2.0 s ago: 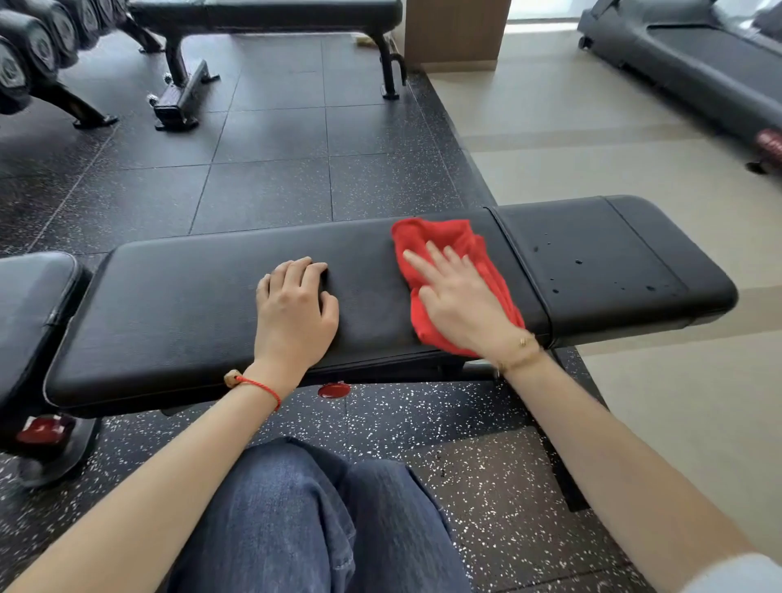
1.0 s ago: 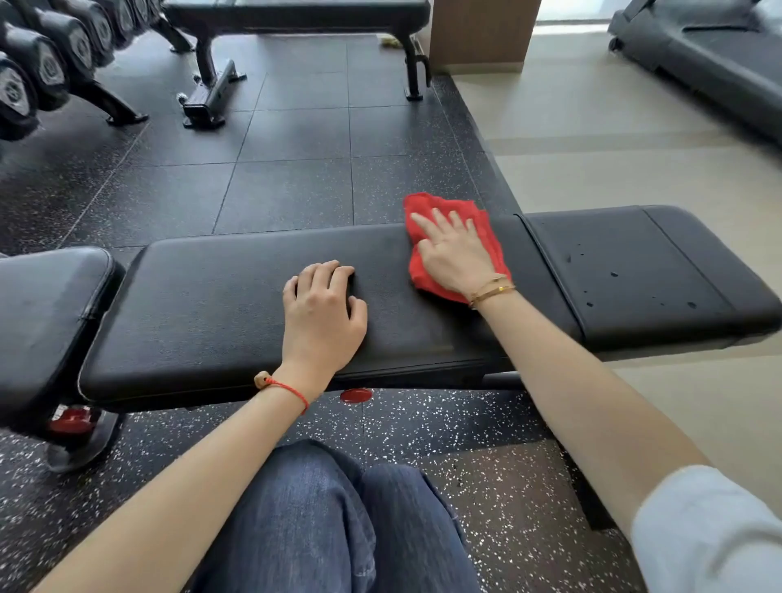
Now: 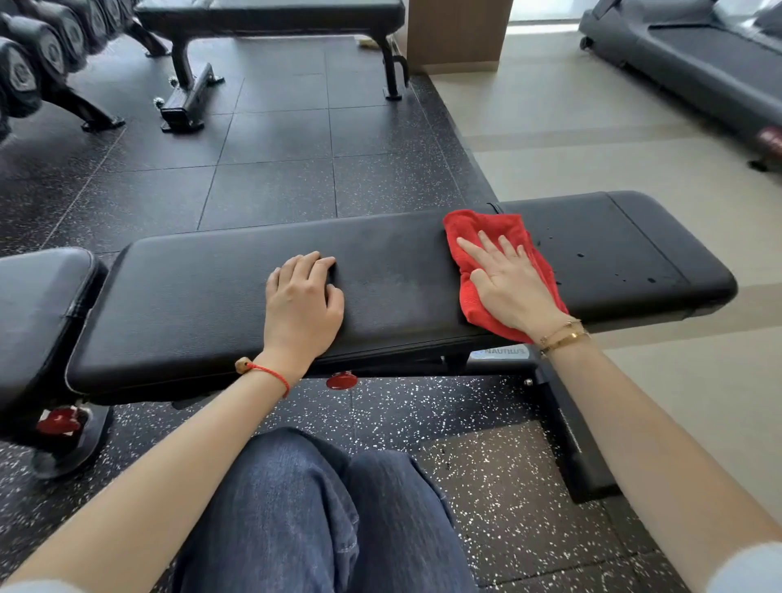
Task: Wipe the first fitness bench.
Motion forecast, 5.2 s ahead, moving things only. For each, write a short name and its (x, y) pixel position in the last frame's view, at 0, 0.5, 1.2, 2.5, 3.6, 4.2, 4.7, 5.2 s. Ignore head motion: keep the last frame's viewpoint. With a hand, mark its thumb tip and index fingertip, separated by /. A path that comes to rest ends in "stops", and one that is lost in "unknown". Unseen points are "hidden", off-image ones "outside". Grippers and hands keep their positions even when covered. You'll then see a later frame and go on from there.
red cloth: (501, 274) (474, 266) (408, 260) (366, 285) (424, 266) (477, 238) (417, 267) (435, 257)
left hand: (327, 287)/(326, 263) (328, 287)/(326, 262) (288, 301)/(279, 274) stops
right hand: (478, 271)/(462, 238) (446, 260)/(435, 230) (378, 260)/(365, 228) (340, 291)/(319, 255) (394, 265)/(386, 229) (451, 236)/(447, 207) (379, 269)/(371, 232) (406, 254)/(397, 221)

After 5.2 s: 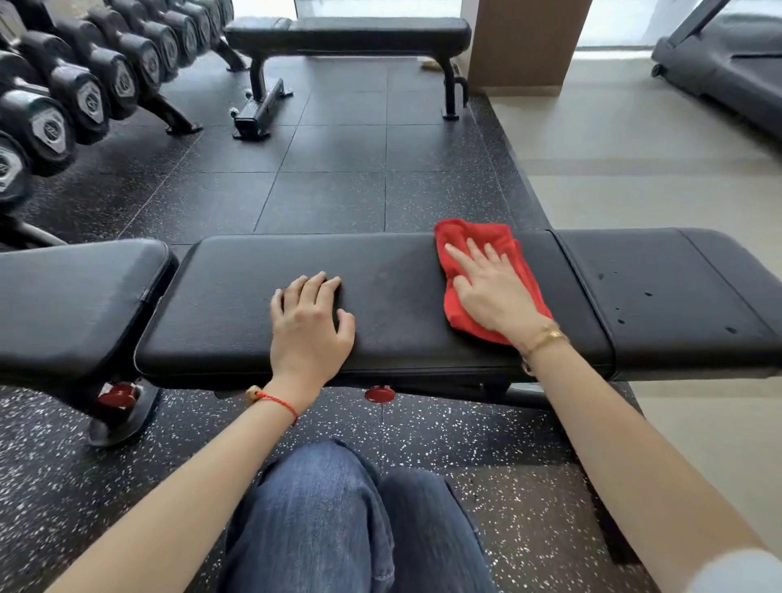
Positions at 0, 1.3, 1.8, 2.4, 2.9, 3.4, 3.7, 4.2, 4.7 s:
red cloth: (489, 281) (487, 322) (527, 294) (599, 286) (604, 295) (633, 311) (629, 275) (648, 281) (622, 280)
left hand: (339, 312)/(331, 284) (337, 312)/(333, 285) (369, 308)/(369, 286) (529, 315)/(522, 281) (527, 314)/(522, 282) (525, 310)/(523, 284) stops
right hand: (459, 275)/(452, 242) (461, 320)/(447, 281) (500, 288)/(492, 255) (579, 273)/(579, 243) (587, 287)/(577, 252) (611, 311)/(599, 270) (595, 269)/(592, 237) (623, 276)/(607, 244) (603, 275)/(585, 245)

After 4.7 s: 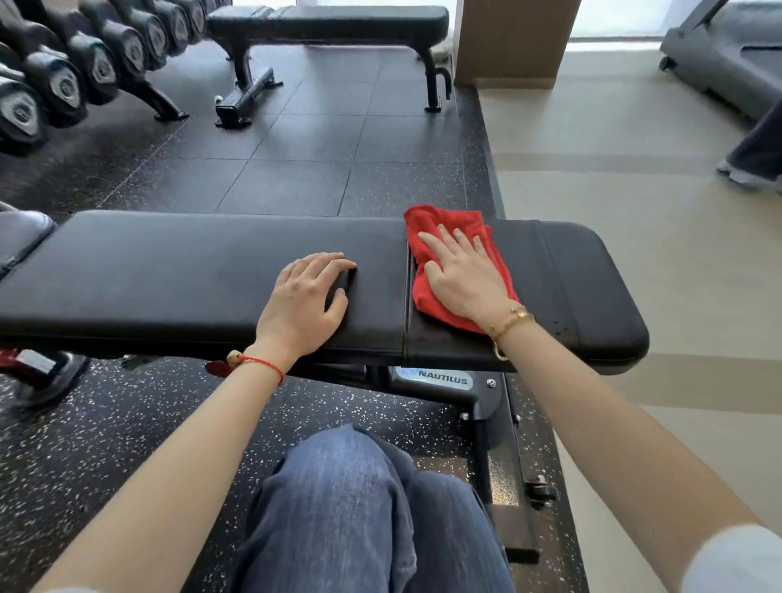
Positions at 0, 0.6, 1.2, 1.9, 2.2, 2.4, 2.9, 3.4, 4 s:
red cloth: (456, 267) (494, 296) (579, 288) (445, 252) (479, 280) (470, 251) (435, 248) (435, 244) (482, 260)
right hand: (430, 260)/(425, 229) (466, 292)/(458, 253) (551, 279)/(550, 244) (419, 248)/(409, 219) (458, 275)/(444, 241) (439, 245)/(436, 215) (409, 241)/(400, 217) (406, 238)/(400, 212) (453, 255)/(447, 224)

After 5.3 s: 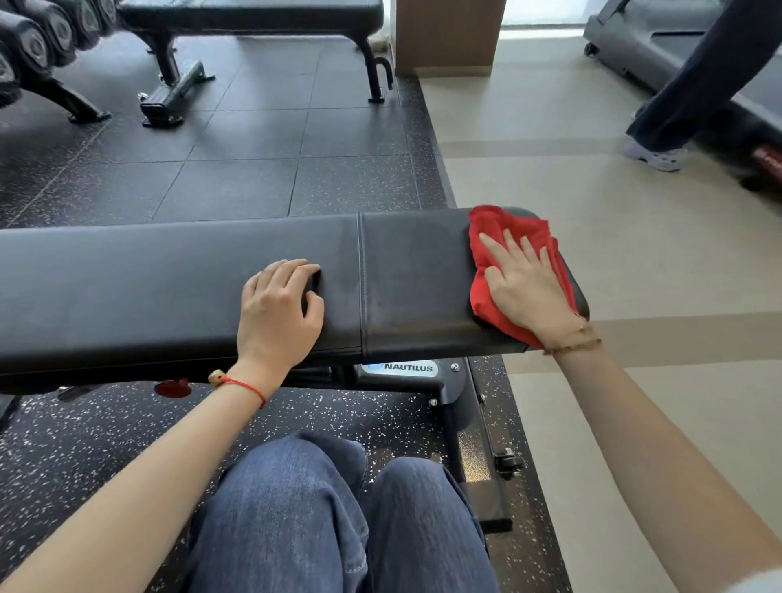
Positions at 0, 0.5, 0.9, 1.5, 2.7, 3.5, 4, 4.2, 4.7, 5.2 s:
red cloth: (519, 271) (480, 241) (505, 265) (446, 286) (525, 267) (462, 245) (462, 237) (383, 262) (403, 260) (474, 263)
right hand: (493, 267)/(486, 233) (450, 236)/(445, 205) (481, 261)/(472, 225) (425, 288)/(406, 251) (503, 257)/(496, 226) (433, 239)/(422, 209) (434, 228)/(427, 203) (355, 262)/(338, 232) (374, 256)/(362, 227) (445, 255)/(441, 225)

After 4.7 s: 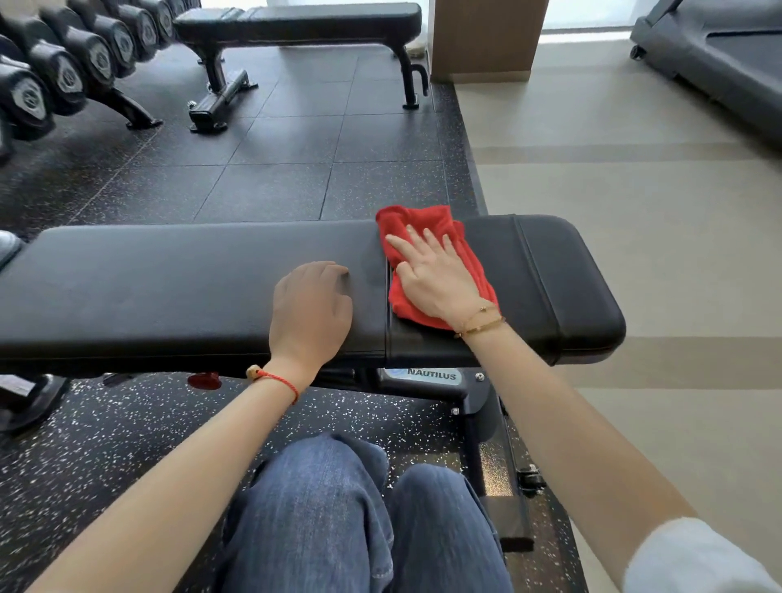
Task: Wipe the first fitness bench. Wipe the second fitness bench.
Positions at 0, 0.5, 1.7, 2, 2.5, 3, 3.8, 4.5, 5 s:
red cloth: (431, 267) (504, 272) (459, 298) (437, 258) (413, 302) (409, 304) (411, 304) outside hidden
left hand: (335, 298)/(341, 278) (336, 297)/(342, 276) (336, 299)/(341, 276) (336, 297)/(341, 277) (335, 298)/(341, 274) (334, 297)/(340, 275) (335, 299)/(339, 276) outside unknown
right hand: (402, 262)/(391, 233) (474, 263)/(471, 232) (434, 298)/(418, 260) (408, 250)/(399, 223) (381, 286)/(381, 251) (411, 294)/(435, 269) (417, 268)/(431, 263) outside unknown

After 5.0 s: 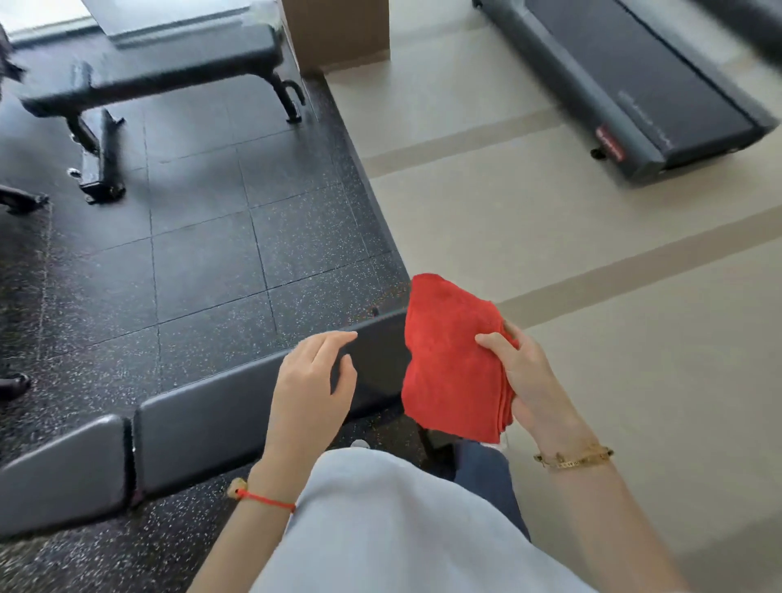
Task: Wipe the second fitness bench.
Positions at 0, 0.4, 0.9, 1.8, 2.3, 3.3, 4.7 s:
red cloth: (456, 361) (608, 302) (634, 230) (455, 37) outside outside (234, 27)
left hand: (342, 361)/(353, 339) (495, 297)/(500, 275) (555, 231)/(559, 212) (396, 37)/(393, 26) outside outside (207, 32)/(207, 27)
right hand: (474, 335)/(469, 319) (630, 275)/(618, 259) (651, 200)/(639, 191) (460, 12)/(452, 10) outside outside (234, 21)/(234, 11)

